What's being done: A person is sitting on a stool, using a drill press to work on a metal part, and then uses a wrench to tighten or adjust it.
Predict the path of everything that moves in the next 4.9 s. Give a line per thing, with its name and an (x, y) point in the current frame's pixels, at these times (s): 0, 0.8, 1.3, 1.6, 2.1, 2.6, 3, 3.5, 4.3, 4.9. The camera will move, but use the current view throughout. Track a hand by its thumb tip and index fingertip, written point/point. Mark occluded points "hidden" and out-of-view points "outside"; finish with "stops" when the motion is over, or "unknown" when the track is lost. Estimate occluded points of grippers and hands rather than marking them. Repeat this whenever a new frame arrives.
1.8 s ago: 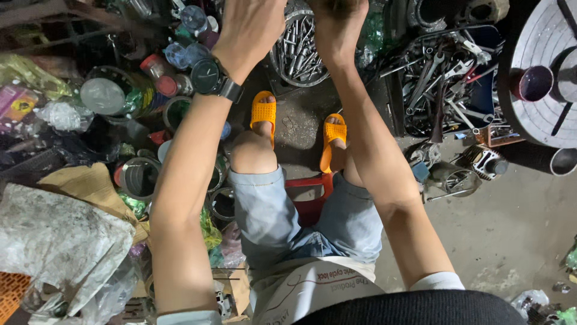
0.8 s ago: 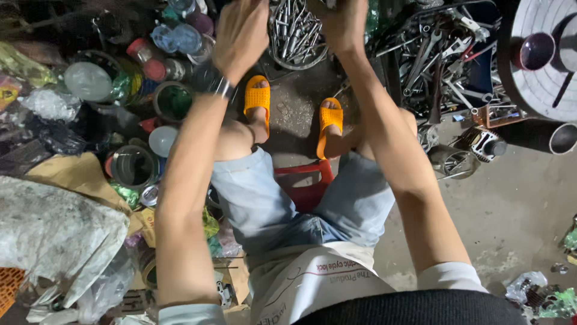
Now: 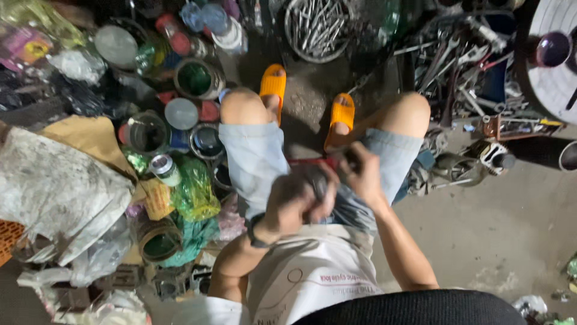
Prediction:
steel connecting rod: (316, 185) (329, 173) (330, 163) (337, 174) (331, 176) (342, 161) (317, 172) (376, 166) (350, 156) (395, 147)
silver combination wrench: hidden hidden hidden hidden hidden hidden hidden hidden (451, 77) (373, 136)
small cylindrical metal pin: hidden hidden hidden hidden hidden (343, 147) (321, 156) (382, 143) (346, 121) (397, 118)
left hand: (306, 158)/(328, 170) (315, 174)/(328, 168) (318, 158)/(327, 175) (341, 198)/(338, 178) (330, 179)/(342, 181) (342, 165)/(342, 167) (325, 171)/(326, 174) (369, 164)/(364, 163) (350, 147)/(342, 132) (394, 142)/(401, 159)
right hand: (338, 164)/(339, 157) (334, 185)/(336, 175) (330, 183)/(338, 167) (337, 200)/(321, 158) (322, 190)/(314, 164) (355, 177)/(355, 132) (322, 171)/(315, 171) (391, 158)/(377, 152) (448, 89)/(444, 90) (410, 203)/(386, 187)

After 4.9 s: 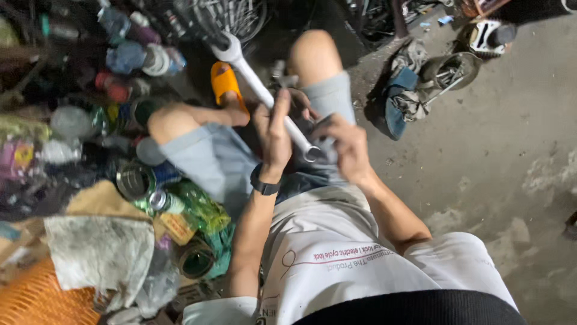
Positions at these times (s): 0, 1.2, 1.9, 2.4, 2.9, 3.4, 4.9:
steel connecting rod: (294, 97) (277, 106) (288, 112) (276, 111) (285, 107) (292, 98) (294, 100)
left hand: (288, 94)/(309, 106) (266, 126)/(270, 130) (263, 128)/(267, 137) (265, 127)/(269, 127) (266, 122)/(270, 130) (271, 119)/(276, 125) (271, 117)/(274, 116)
right hand: (329, 146)/(317, 138) (278, 104)/(288, 107) (278, 112)/(287, 115) (282, 115)/(289, 117) (284, 104)/(295, 109) (288, 100)/(299, 106) (289, 98)/(301, 102)

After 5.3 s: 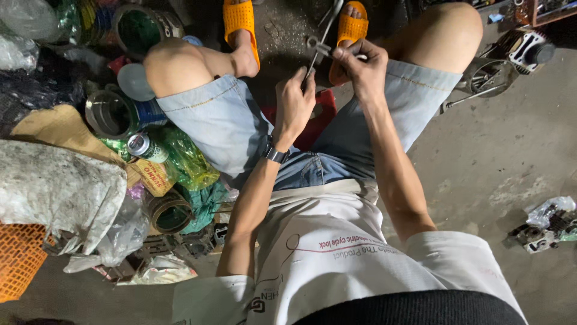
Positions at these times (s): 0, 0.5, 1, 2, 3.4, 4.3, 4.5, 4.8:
steel connecting rod: (337, 54) (343, 69) (364, 65) (287, 89) (245, 194) (253, 166) (254, 169) (259, 181)
silver combination wrench: (318, 51) (308, 45) (339, 61) outside hidden hidden hidden hidden
left hand: (314, 76)/(313, 86) (305, 73)/(306, 79) (328, 102)/(329, 116) (288, 95)/(296, 98) (210, 212)/(233, 191) (238, 204)/(244, 185) (241, 211)/(248, 190) (237, 231)/(259, 213)
right hand: (335, 51)/(347, 63) (337, 57)/(345, 69) (351, 81)/(353, 82) outside (295, 236)/(292, 180) (275, 179)/(274, 135) (275, 173)/(276, 130) (278, 168)/(292, 134)

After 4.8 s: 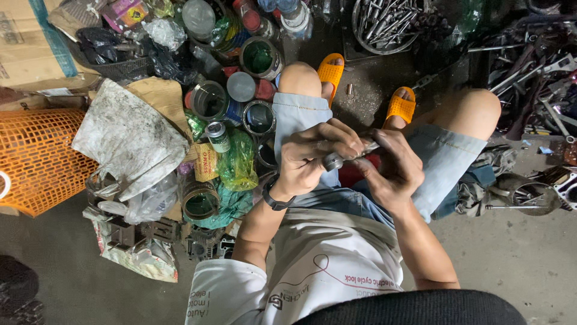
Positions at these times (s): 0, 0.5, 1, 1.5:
steel connecting rod: (350, 154) (353, 157) (364, 155) (364, 149)
left hand: (344, 162)/(359, 160) (350, 163)/(349, 153) (375, 160)/(367, 154) (365, 152)/(351, 131)
right hand: (353, 163)/(377, 139) (372, 188)/(357, 155) (376, 148)/(353, 161) (386, 175)/(364, 200)

